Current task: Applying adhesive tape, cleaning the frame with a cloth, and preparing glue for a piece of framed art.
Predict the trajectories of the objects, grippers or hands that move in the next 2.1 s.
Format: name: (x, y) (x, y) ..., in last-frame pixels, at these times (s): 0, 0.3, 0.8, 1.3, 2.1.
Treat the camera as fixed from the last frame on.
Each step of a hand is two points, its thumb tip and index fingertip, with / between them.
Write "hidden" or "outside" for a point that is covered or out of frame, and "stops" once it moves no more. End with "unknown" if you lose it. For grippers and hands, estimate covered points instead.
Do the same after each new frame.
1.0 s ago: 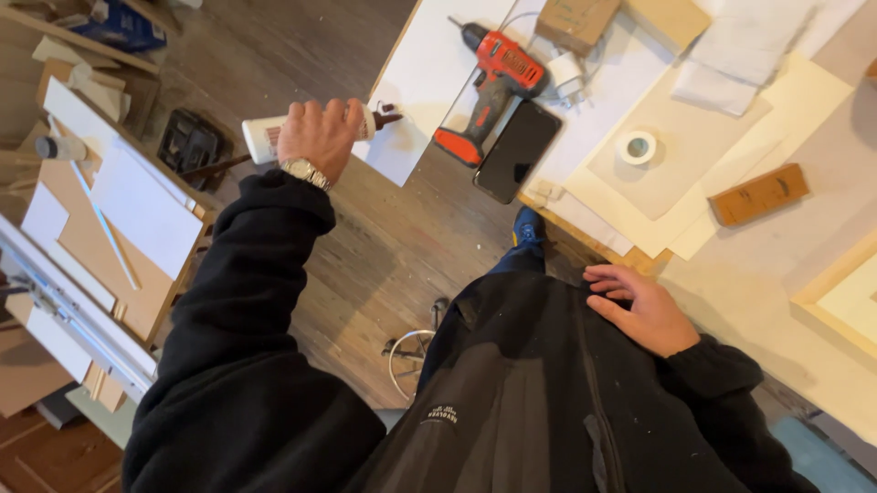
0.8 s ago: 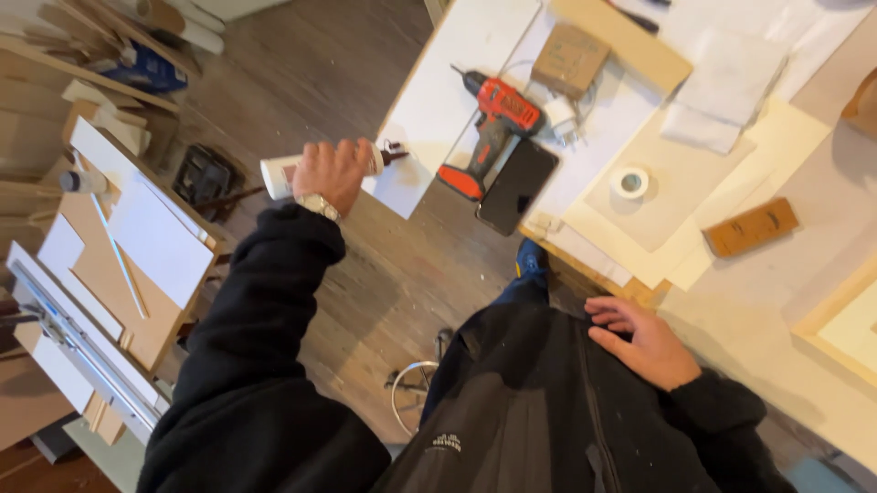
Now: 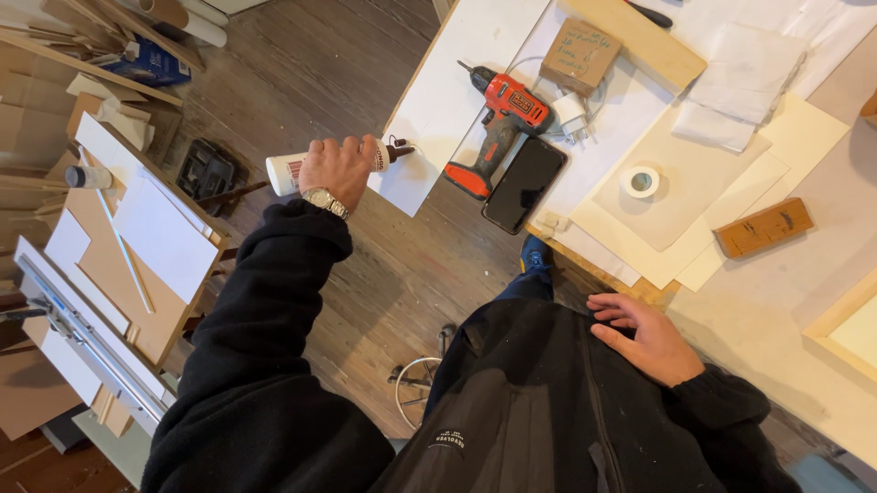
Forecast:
white glue bottle with brown nozzle: (332, 166) (330, 164) (454, 238) (624, 298) (712, 345)
left hand: (350, 171)/(361, 137) (349, 168)/(358, 138) (462, 245)/(423, 187) (628, 231)/(665, 221) (717, 260)/(727, 253)
right hand: (597, 329)/(593, 300) (600, 329)/(595, 299) (579, 310)/(579, 265) (610, 354)/(622, 300) (698, 401)/(705, 344)

